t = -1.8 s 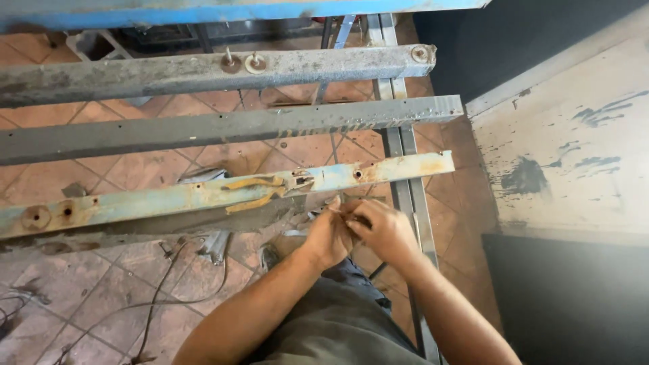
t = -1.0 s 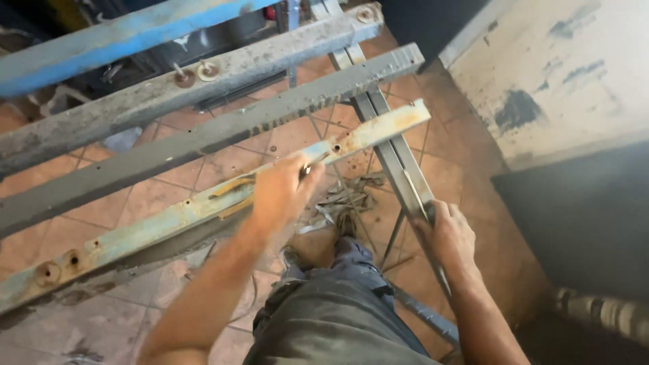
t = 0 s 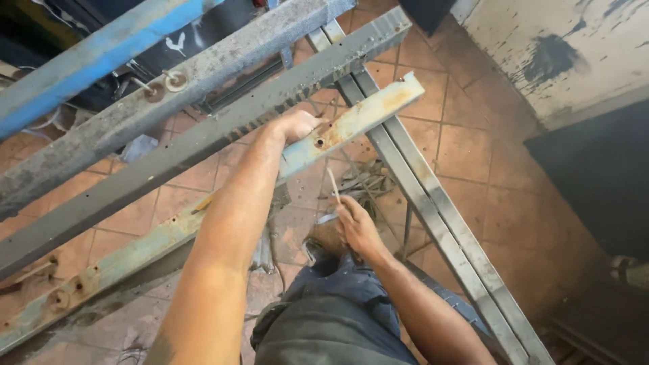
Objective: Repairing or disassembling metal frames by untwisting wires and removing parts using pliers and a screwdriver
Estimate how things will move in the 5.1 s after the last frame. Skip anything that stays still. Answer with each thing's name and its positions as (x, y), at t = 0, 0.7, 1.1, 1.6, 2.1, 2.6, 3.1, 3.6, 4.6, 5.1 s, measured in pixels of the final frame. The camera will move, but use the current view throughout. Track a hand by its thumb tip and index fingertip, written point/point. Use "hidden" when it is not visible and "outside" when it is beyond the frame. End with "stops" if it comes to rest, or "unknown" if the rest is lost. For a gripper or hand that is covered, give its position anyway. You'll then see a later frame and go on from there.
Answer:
screwdriver with black and yellow handle: (339, 203) (333, 194) (334, 199) (326, 204) (317, 191) (314, 197) (316, 192) (316, 190) (336, 212) (389, 179)
long rusty bolt with nut: hidden hidden hidden hidden hidden hidden hidden hidden (320, 92) (284, 133)
left hand: (333, 122)/(319, 128) (335, 125)/(324, 134) (326, 127)/(322, 133) (351, 118)/(342, 117) (340, 124)/(338, 140) (343, 125)/(339, 139) (352, 130)/(348, 141) (354, 127)/(348, 142) (328, 97)/(328, 103) (277, 94)/(320, 102)
right hand: (338, 205)/(329, 200) (331, 196)/(322, 188) (335, 202)/(326, 197) (327, 201)/(319, 210) (313, 196)/(311, 197) (312, 197)/(305, 196) (313, 194)/(307, 193) (313, 185)/(304, 198) (312, 234)/(314, 226) (361, 194)/(364, 180)

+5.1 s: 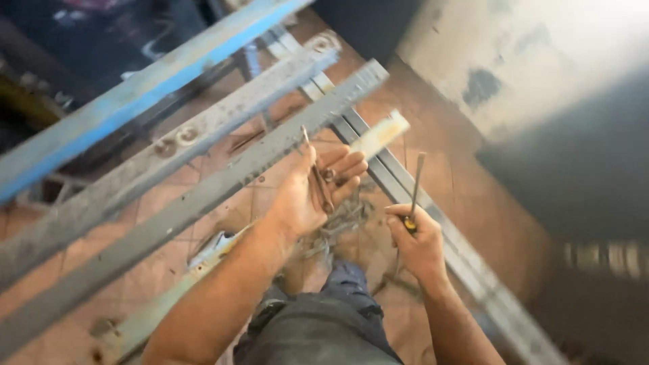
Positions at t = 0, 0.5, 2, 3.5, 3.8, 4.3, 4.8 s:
screwdriver with black and yellow handle: (413, 206) (345, 205) outside outside (247, 357) outside outside
long rusty bolt with nut: (318, 178) (289, 243) outside outside outside outside outside
left hand: (311, 146)/(347, 149) (251, 232)/(289, 204) outside outside outside outside outside
right hand: (387, 221)/(387, 209) (331, 218)/(329, 210) outside outside outside outside outside

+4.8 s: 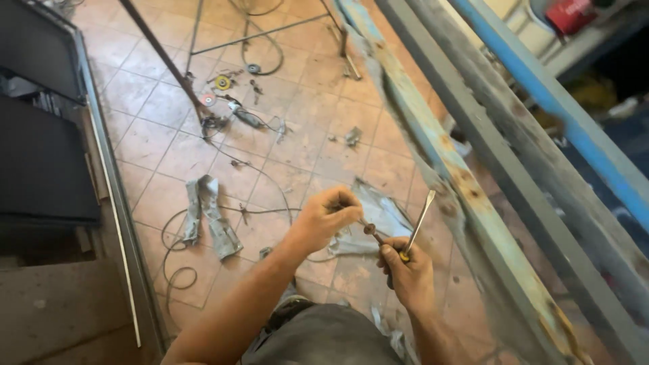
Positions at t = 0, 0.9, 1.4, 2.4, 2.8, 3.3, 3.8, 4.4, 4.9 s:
screwdriver with black and yellow handle: (412, 239) (245, 72) outside outside outside outside outside outside outside
long rusty bolt with nut: (373, 232) (226, 77) outside outside outside outside outside outside hidden
left hand: (361, 211)/(358, 213) (215, 81)/(215, 86) outside outside outside outside outside outside outside
right hand: (386, 245)/(382, 248) (227, 84)/(227, 74) outside/(252, 8) outside outside outside outside outside outside/(228, 3)

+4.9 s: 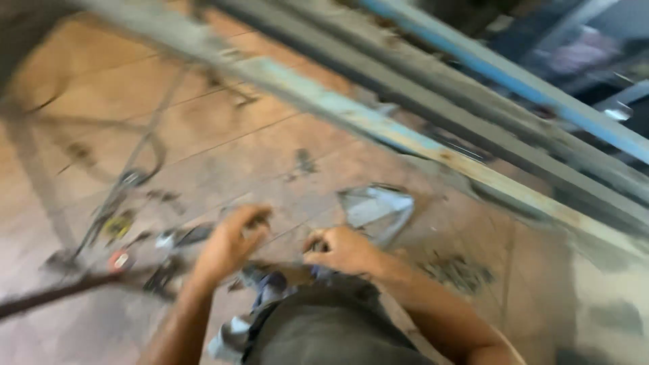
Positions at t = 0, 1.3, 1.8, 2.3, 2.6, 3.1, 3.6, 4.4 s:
screwdriver with black and yellow handle: (318, 245) (624, 261) outside (575, 234) (506, 247) (371, 289) (208, 263) outside
yellow-handled pliers: hidden outside outside (598, 215) (517, 267) (342, 333) outside outside
left hand: (265, 228)/(265, 214) (569, 222)/(564, 229) (622, 237)/(620, 240) (593, 234)/(582, 229) (479, 259)/(478, 255) (332, 301)/(329, 284) (187, 324)/(193, 318) outside
right hand: (302, 259)/(305, 249) (625, 255)/(614, 250) outside (574, 234)/(575, 231) (496, 260)/(492, 256) (369, 316)/(359, 296) (222, 291)/(198, 284) outside

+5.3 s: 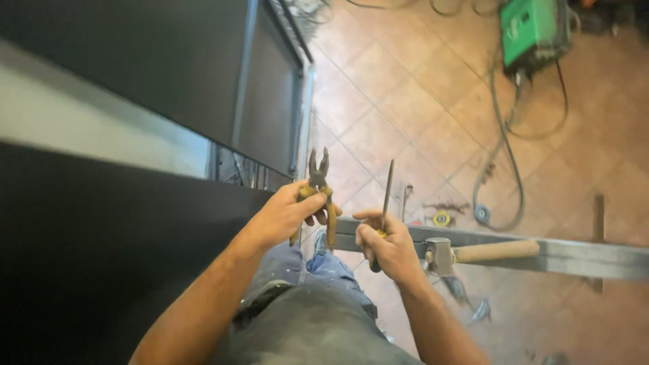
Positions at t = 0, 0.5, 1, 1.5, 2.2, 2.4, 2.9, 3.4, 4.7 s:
screwdriver with black and yellow handle: (383, 221) (376, 188) (392, 132) (463, 100) (611, 106) outside outside outside outside
yellow-handled pliers: (317, 193) (357, 75) (353, 7) (506, 17) outside outside outside outside outside
left hand: (328, 198)/(332, 200) (358, 116)/(363, 123) (354, 65)/(354, 80) (456, 68)/(449, 75) (642, 57)/(623, 68) outside outside outside outside
right hand: (363, 230)/(355, 217) (369, 177)/(366, 173) (384, 119)/(382, 114) (438, 90)/(447, 103) (588, 91)/(596, 97) (640, 99)/(648, 106) outside outside outside

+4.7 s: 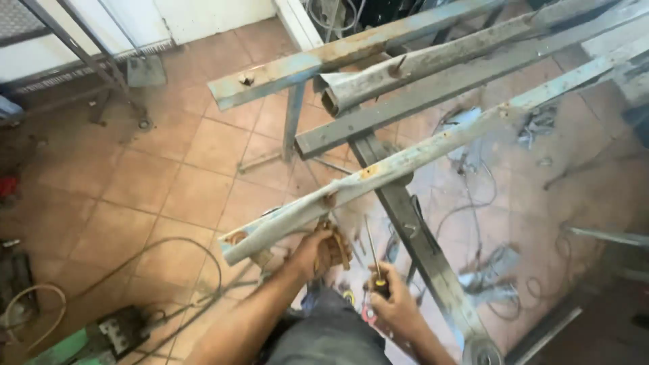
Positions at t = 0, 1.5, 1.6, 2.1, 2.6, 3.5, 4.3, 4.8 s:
screwdriver with black and yellow handle: (376, 266) (357, 168) (349, 157) (359, 174) (370, 193) (366, 123) (381, 138) (381, 138)
yellow-handled pliers: (330, 239) (334, 242) (332, 239) (333, 245) (327, 242) (322, 239) (323, 240) (326, 255)
left hand: (331, 230)/(337, 235) (331, 228)/(341, 232) (331, 228)/(341, 233) (327, 246)/(342, 247) (330, 227)/(338, 236) (327, 225)/(335, 232) (326, 227)/(335, 234) (335, 252)/(336, 254)
right hand: (371, 283)/(374, 262) (371, 134)/(371, 133) (366, 126)/(357, 116) (213, 226)/(207, 213) (388, 230)/(398, 216) (370, 132)/(373, 125) (322, 194)/(332, 190) (358, 216)/(358, 206)

